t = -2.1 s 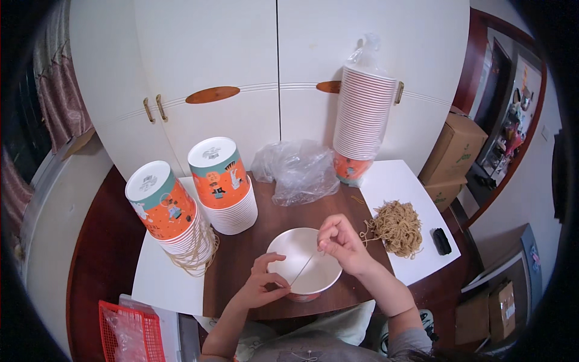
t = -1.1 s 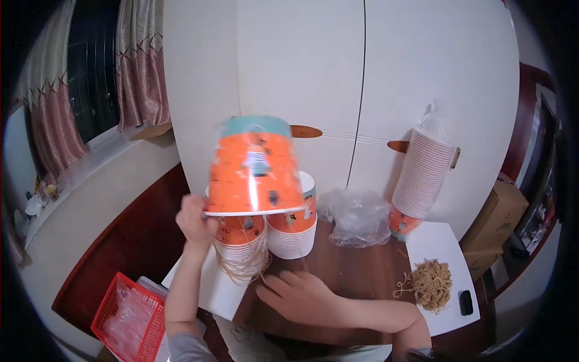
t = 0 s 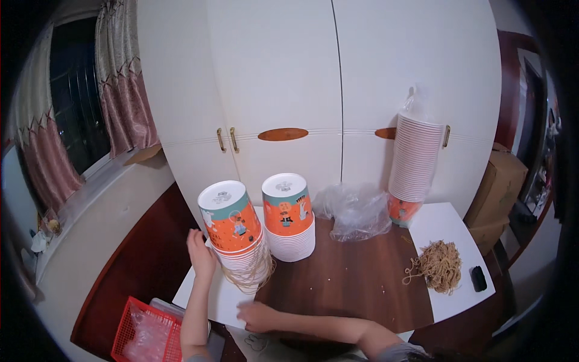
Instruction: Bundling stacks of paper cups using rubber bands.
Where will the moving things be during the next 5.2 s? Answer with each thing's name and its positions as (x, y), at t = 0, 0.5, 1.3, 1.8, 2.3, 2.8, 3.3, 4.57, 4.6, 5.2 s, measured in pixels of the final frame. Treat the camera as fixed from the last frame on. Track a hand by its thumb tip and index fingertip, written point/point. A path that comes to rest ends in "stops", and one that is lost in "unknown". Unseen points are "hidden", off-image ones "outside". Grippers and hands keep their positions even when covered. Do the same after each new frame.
orange and teal paper cup: (288, 205) (289, 204) (293, 205) (285, 165) (349, 285) (355, 305) (359, 306) (362, 310) stops
piece of twine: hidden hidden hidden hidden hidden hidden (410, 275) (394, 277) stops
left hand: (207, 244)/(204, 232) (291, 205)/(284, 193) (291, 197)/(286, 193) (270, 149)/(263, 149) (301, 270)/(313, 268) (312, 306)/(315, 294) (330, 329)/(320, 304) (336, 301)/(336, 287) (337, 302)/(336, 287) (338, 307)/(338, 294)
right hand: (249, 323)/(246, 317) (317, 353)/(312, 347) (324, 353)/(317, 349) (331, 346)/(325, 341) (393, 292)/(397, 261) (384, 301)/(387, 279) (412, 260)/(414, 260) (346, 292)/(345, 291) (345, 293)/(345, 292) (346, 298)/(349, 299)

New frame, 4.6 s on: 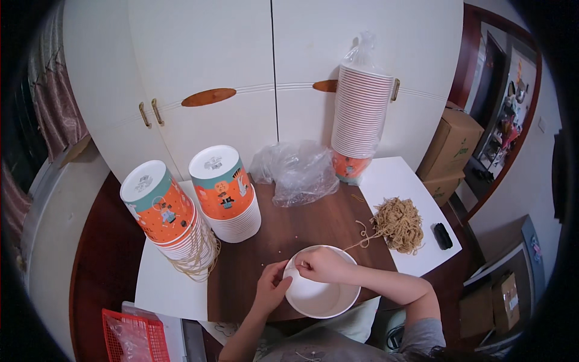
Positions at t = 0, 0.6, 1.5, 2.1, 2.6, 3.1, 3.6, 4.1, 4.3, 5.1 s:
orange and teal paper cup: (321, 284) (325, 286) (325, 286) (308, 281) (308, 272) (310, 269) stops
piece of twine: (349, 246) (351, 249) (349, 248) (289, 270) (281, 266) (282, 276) (287, 267) (280, 274) (280, 272) (281, 292)
left hand: (291, 278)/(288, 262) (294, 284)/(291, 269) (286, 278)/(289, 269) (261, 273)/(262, 272) (222, 287)/(223, 291) (273, 263)/(277, 259) (276, 267)/(284, 265) (274, 269)/(280, 267) (273, 270)/(278, 267) (279, 276)/(272, 263)
right hand: (298, 270)/(298, 267) (300, 274)/(304, 273) (298, 274)/(298, 272) (300, 276)/(300, 266) (303, 253)/(305, 245) (290, 263)/(290, 267) (295, 262)/(294, 258) (285, 272)/(288, 267) (287, 276)/(292, 272) (278, 283)/(283, 269)

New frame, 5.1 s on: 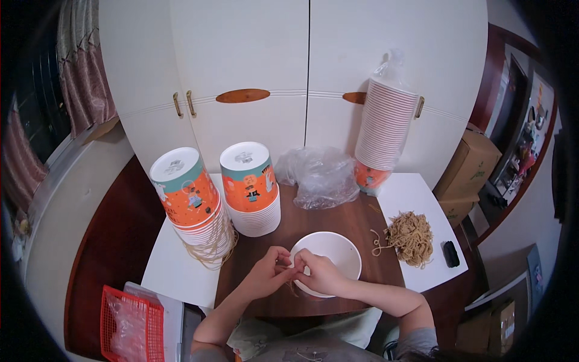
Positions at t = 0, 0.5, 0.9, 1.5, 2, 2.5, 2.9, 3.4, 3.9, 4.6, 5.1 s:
piece of twine: (293, 286) (290, 281) (289, 282) (292, 284) (292, 286) (301, 278) (301, 277) (292, 284) (294, 283) (289, 283) (293, 280)
left hand: (294, 271)/(289, 257) (289, 286)/(285, 281) (282, 283)/(282, 278) (287, 279)/(289, 276) (282, 284)/(287, 281) (286, 284)/(290, 284) (284, 283)/(288, 282) (284, 284)/(287, 283) (290, 286)/(289, 283) (282, 288)/(283, 282) (287, 284)/(288, 281)
right hand: (292, 277)/(299, 264) (294, 275)/(301, 264) (295, 276)/(300, 265) (294, 278)/(300, 267) (298, 281)/(291, 276) (310, 269)/(306, 262) (312, 282)/(311, 270) (295, 285)/(298, 279) (298, 284)/(299, 279) (297, 287)/(298, 281) (299, 289)/(300, 281)

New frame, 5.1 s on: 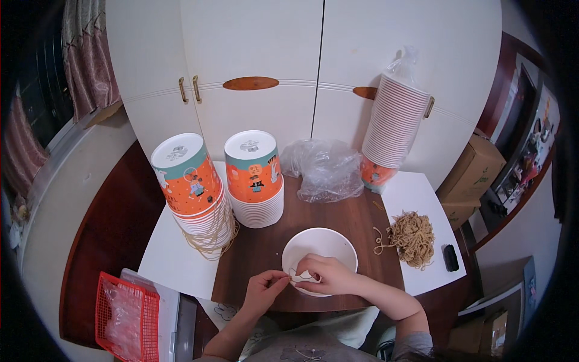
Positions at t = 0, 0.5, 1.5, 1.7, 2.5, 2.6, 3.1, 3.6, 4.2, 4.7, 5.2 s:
right hand: (300, 285)/(301, 276) (301, 279)/(302, 273) (302, 277)/(303, 272) (303, 276)/(301, 270) (302, 274)/(303, 270) (301, 275)/(302, 270) (308, 275)/(303, 268) (304, 277)/(301, 274) (303, 278)/(302, 275) (299, 279)/(299, 277) (298, 282)/(299, 277)

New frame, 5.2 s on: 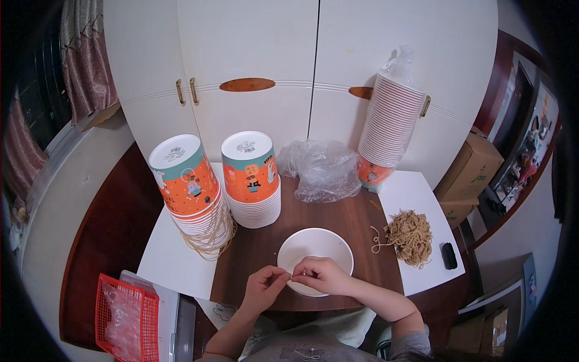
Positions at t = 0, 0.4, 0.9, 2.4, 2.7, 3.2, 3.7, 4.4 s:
orange and teal paper cup: (316, 262) (316, 262) (316, 262) (316, 262) (316, 262) (316, 262) (308, 270) (308, 268)
piece of twine: (291, 278) (293, 275) (294, 275) (295, 278) (297, 278) (291, 278) (294, 273) (293, 260)
left hand: (286, 277)/(286, 273) (287, 276)/(290, 273) (288, 277)/(289, 274) (290, 278)/(291, 275) (290, 278)/(291, 276) (289, 283)/(288, 275) (289, 277)/(287, 272) (282, 292)/(281, 289)
right hand: (295, 281)/(296, 277) (295, 281)/(296, 275) (293, 282)/(294, 272) (299, 280)/(297, 276) (301, 278)/(301, 277) (301, 277)/(298, 274) (292, 267)/(293, 260) (295, 242)/(303, 229)

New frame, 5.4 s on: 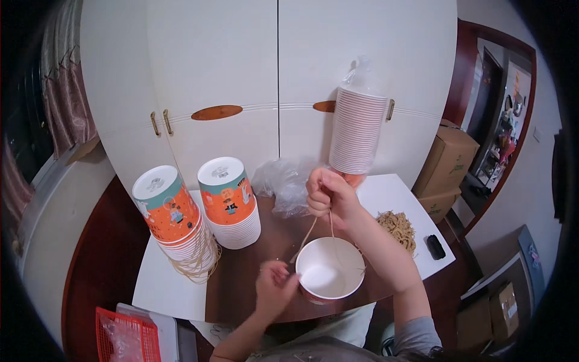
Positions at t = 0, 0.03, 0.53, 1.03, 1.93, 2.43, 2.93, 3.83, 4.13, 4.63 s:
orange and teal paper cup: (330, 270) (332, 270) (333, 269) (330, 269) (329, 271) (329, 270) (326, 268) (329, 265) (328, 259) (324, 254)
piece of twine: (314, 226) (316, 226) (322, 234) (307, 266) (300, 261) (301, 260) (292, 259) (302, 259) (302, 260) (315, 248)
left hand: (307, 281)/(300, 268) (301, 273)/(293, 261) (307, 259)/(307, 252) (299, 256)/(290, 253) (292, 267)/(296, 259) (293, 264)/(296, 258) (274, 256)/(276, 256) (298, 262)/(304, 267) (296, 260)/(301, 264) (290, 259)/(291, 260)
right hand: (321, 177)/(314, 189) (325, 177)/(317, 190) (336, 191)/(328, 204) (301, 254)/(296, 242) (306, 262)/(309, 260) (304, 260)/(308, 260) (308, 265)/(306, 256) (307, 253)/(304, 253) (309, 266)/(305, 264) (311, 280)/(311, 277)

